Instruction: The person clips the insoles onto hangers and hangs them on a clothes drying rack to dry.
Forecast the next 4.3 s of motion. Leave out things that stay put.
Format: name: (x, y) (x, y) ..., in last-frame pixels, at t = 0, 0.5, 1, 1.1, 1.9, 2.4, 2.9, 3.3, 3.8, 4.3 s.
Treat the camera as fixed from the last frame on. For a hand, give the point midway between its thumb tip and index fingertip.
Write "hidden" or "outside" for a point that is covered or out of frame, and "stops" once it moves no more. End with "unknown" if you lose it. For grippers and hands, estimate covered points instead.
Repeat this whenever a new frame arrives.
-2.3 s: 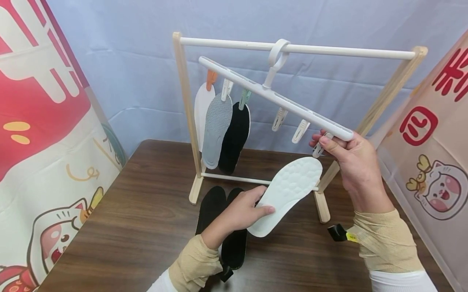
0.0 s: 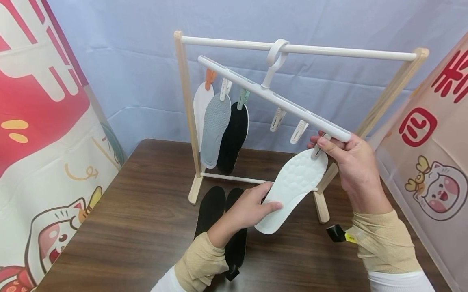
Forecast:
white textured insole: (292, 188) (294, 189) (295, 190) (295, 190) (298, 189) (302, 188) (310, 180) (320, 170) (327, 172) (321, 168)
left hand: (286, 196) (287, 196) (288, 198) (289, 199) (289, 200) (286, 206) (273, 207) (254, 199) (230, 197) (223, 202)
right hand: (322, 138) (323, 138) (323, 138) (323, 138) (324, 138) (326, 137) (329, 137) (334, 143) (338, 150) (337, 159)

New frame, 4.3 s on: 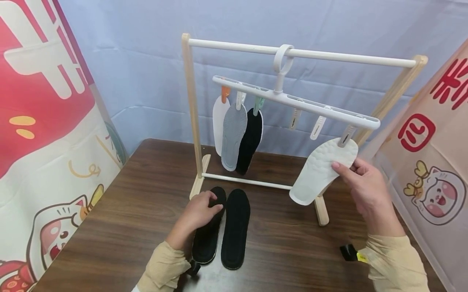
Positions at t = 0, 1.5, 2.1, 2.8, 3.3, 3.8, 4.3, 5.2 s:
black insole: (209, 227) (212, 226) (212, 226) (213, 224) (214, 224) (214, 223) (215, 223) (221, 224)
left hand: (224, 203) (214, 208) (212, 209) (211, 212) (215, 209) (217, 209) (219, 209) (225, 210)
right hand: (338, 161) (337, 181) (328, 180) (324, 178) (322, 173) (321, 165) (323, 158) (327, 145)

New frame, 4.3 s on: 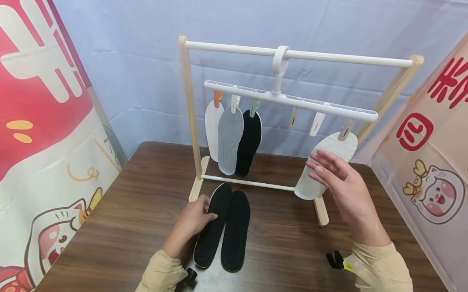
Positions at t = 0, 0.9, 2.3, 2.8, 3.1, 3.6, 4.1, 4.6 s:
black insole: (214, 225) (219, 226) (222, 229) (222, 230) (223, 230) (224, 231) stops
left hand: (218, 211) (224, 212) (227, 215) (228, 215) (228, 216) (229, 217) stops
right hand: (321, 159) (325, 145) (324, 122) (325, 119) (327, 116) (324, 114) (320, 115) (320, 114)

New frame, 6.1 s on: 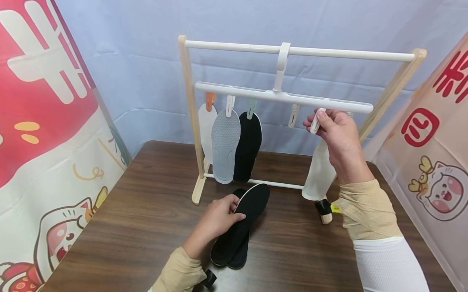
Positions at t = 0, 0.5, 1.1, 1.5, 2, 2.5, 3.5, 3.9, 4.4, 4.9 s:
black insole: (241, 224) (246, 220) (255, 213) (258, 210) (267, 206) (271, 200) (282, 188) (285, 181) (288, 179) (292, 178)
left hand: (248, 210) (252, 207) (260, 201) (263, 200) (270, 196) (274, 190) (284, 179) (286, 172) (289, 169) (292, 168)

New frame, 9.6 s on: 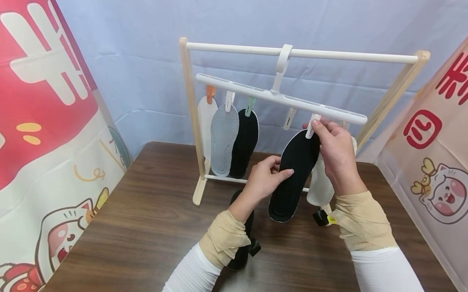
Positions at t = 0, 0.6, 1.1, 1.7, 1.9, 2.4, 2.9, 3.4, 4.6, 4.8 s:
black insole: (295, 174) (294, 172) (296, 170) (299, 166) (301, 164) (305, 162) stops
left hand: (294, 167) (293, 170) (292, 171) (292, 176) (291, 177) (282, 180) (269, 187) (254, 197) (237, 219) (238, 223)
right hand: (316, 120) (314, 129) (310, 140) (309, 155) (308, 158) (311, 166) (314, 173) (313, 178) (308, 188) (307, 189)

